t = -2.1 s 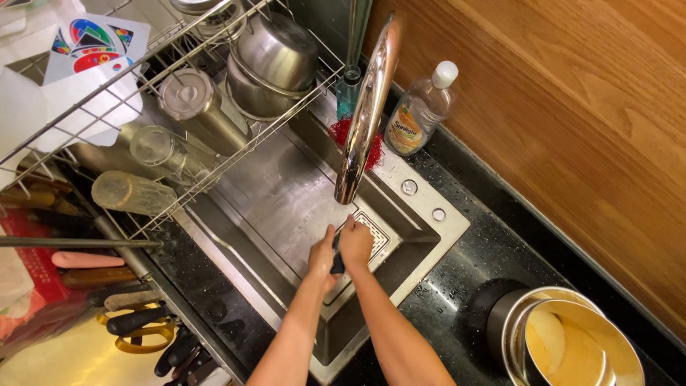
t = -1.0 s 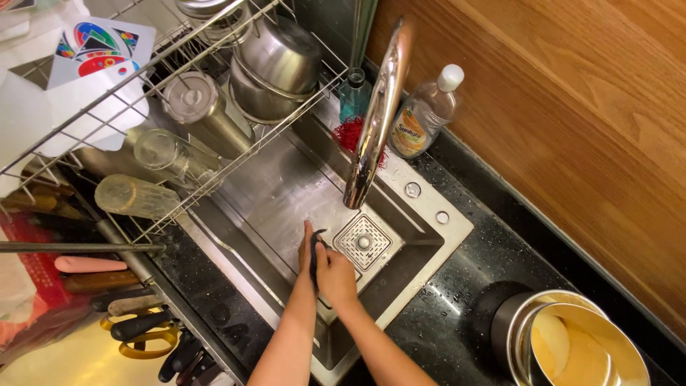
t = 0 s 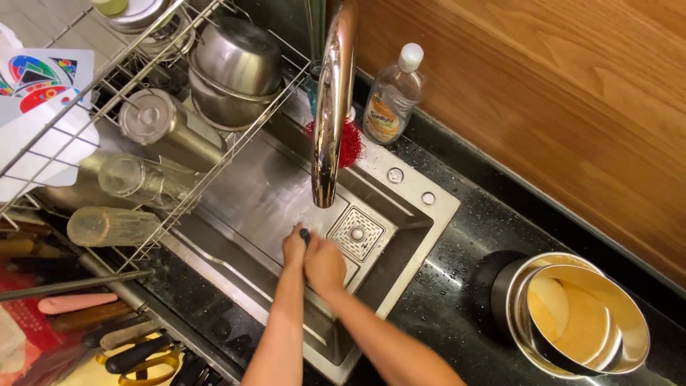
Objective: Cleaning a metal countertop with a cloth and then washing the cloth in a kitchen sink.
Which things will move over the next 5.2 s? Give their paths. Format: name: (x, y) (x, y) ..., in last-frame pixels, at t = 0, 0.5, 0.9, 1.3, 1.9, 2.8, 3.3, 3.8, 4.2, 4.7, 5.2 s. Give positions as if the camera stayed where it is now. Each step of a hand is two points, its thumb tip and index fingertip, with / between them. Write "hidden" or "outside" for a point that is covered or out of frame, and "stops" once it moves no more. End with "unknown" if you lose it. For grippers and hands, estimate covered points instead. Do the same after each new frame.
dark grey cloth: (305, 238) (303, 248) (309, 252) (305, 235) (306, 214) (314, 251) (306, 242) (329, 263) (328, 259) (328, 254) (309, 262)
left hand: (305, 227)/(316, 233) (302, 228)/(318, 228) (305, 223)/(323, 234) (300, 235)/(316, 240) (312, 149)/(302, 167) (309, 228)/(329, 235) (301, 234)/(323, 234) (313, 241)/(330, 248) (310, 227)/(327, 233) (311, 233)/(315, 243) (293, 234)/(316, 233)
right hand: (317, 229)/(316, 248) (309, 226)/(319, 239) (318, 227)/(317, 243) (316, 218)/(315, 234) (323, 198)/(310, 221) (314, 242)/(318, 251) (308, 231)/(320, 231) (323, 219)/(335, 221) (303, 237)/(317, 250) (332, 219)/(329, 238) (309, 239)/(316, 255)

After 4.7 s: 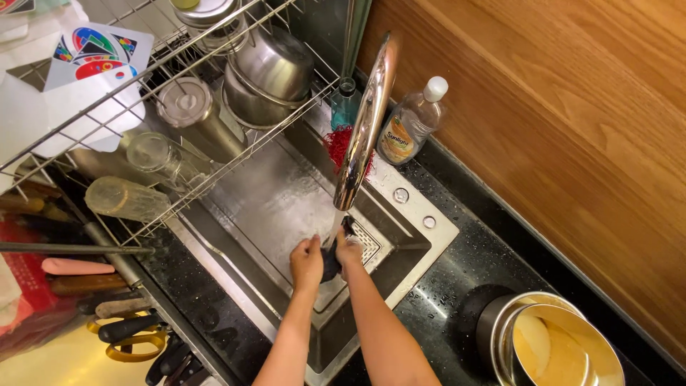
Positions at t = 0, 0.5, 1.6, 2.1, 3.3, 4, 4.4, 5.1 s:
dark grey cloth: (331, 261) (314, 265) (328, 279) (324, 255) (326, 263) (334, 269) (328, 265) (324, 266)
left hand: (319, 238)/(321, 248) (302, 236)/(323, 239) (316, 247)/(333, 253) (308, 240)/(307, 249) (317, 232)/(323, 244) (326, 246)/(338, 254) (325, 244)/(335, 261) (320, 244)/(335, 243)
right hand: (339, 227)/(334, 246) (320, 243)/(323, 260) (334, 237)/(334, 248) (341, 229)/(334, 244) (337, 242)/(331, 260) (334, 238)/(339, 252) (331, 216)/(336, 232) (324, 230)/(330, 246)

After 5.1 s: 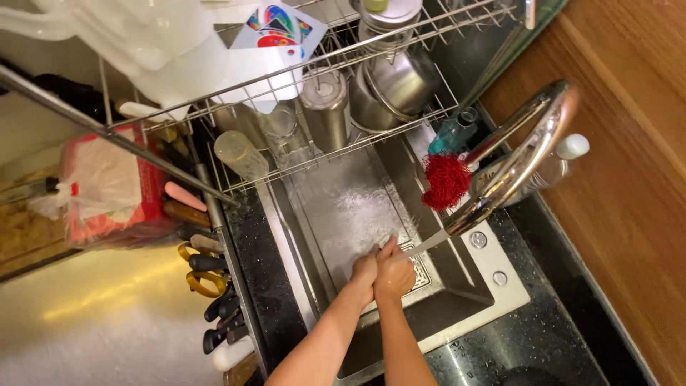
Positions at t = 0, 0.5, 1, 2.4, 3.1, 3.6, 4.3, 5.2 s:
dark grey cloth: (375, 271) (372, 270) (385, 276) (383, 284) (356, 281) (350, 286) (387, 262) (389, 261)
red mesh scrubber: (445, 180) (445, 180) (445, 180) (423, 235) (381, 254) (398, 262) (463, 175) (460, 174)
left hand: (378, 249)/(392, 253) (369, 238)/(375, 246) (381, 255)/(389, 265) (387, 249)/(390, 261) (358, 251)/(359, 262) (349, 256)/(350, 266) (398, 260)/(388, 264) (401, 258)/(390, 263)
right hand: (391, 236)/(388, 254) (372, 251)/(371, 270) (395, 231)/(403, 249) (397, 238)/(400, 252) (391, 232)/(395, 242) (413, 245)/(400, 243) (453, 183)/(465, 165) (449, 162)/(476, 162)

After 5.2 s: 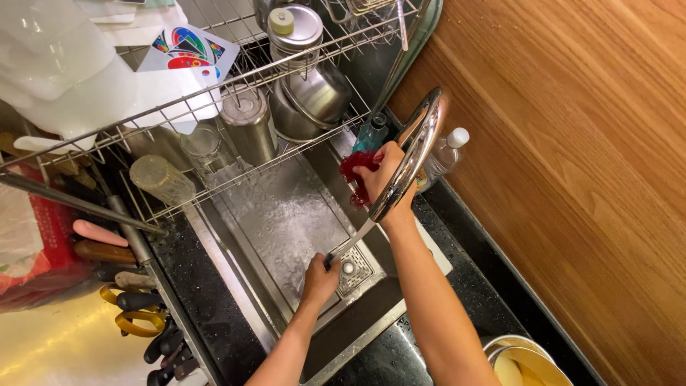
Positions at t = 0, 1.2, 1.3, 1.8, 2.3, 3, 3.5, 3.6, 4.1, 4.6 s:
dark grey cloth: (327, 263) (325, 272) (325, 261) (328, 283) (313, 266) (328, 261) (332, 259) (331, 265) (348, 296) (339, 289)
left hand: (337, 258)/(328, 265) (320, 250)/(332, 260) (311, 247)/(330, 254) (321, 250)/(332, 259) (315, 247)/(329, 257) (339, 162)/(344, 169) (339, 193)/(351, 189) (322, 237)/(343, 222) (345, 305)/(350, 276) (334, 263)/(335, 251)
right hand: (356, 166)/(378, 163) (330, 237)/(341, 247) (325, 245)/(334, 247) (340, 234)/(341, 241) (325, 251)/(324, 255) (318, 246)/(329, 250) (327, 259)/(331, 252) (329, 266)/(331, 255) (349, 309)/(361, 269) (318, 313)/(322, 307)

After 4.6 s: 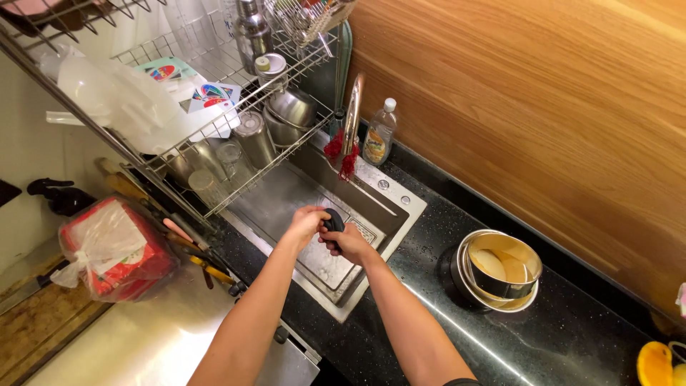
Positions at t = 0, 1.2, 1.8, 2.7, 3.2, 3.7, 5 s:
dark grey cloth: (333, 225) (329, 244) (336, 209) (327, 219) (323, 224) hidden hidden
left hand: (328, 214)/(327, 209) (332, 254)/(326, 256) (308, 217)/(332, 195) (317, 220)/(315, 216) (330, 240)/(325, 237) (335, 210)/(350, 192) (327, 219)/(318, 216)
right hand: (321, 234)/(323, 231) (332, 238)/(333, 234) (324, 225)/(331, 213) (315, 212)/(317, 214) (328, 228)/(332, 220) (333, 234)/(345, 220) (318, 203)/(322, 202)

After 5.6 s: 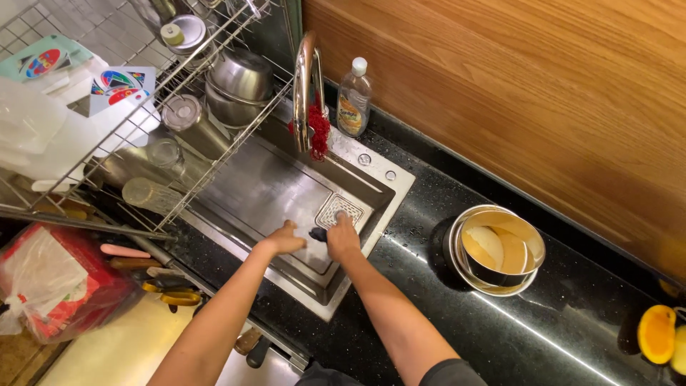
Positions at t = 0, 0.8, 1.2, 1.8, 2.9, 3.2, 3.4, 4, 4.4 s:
dark grey cloth: (318, 234) (305, 253) (302, 264) (309, 260) outside outside outside outside outside
left hand: (309, 242)/(301, 231) (302, 247)/(290, 238) (300, 256)/(290, 248) (295, 249)/(299, 250) outside/(235, 380) outside outside outside outside
right hand: (329, 242)/(333, 235) (298, 260)/(304, 254) (300, 272)/(292, 269) (325, 254)/(317, 247) (315, 357)/(321, 337) outside outside outside outside

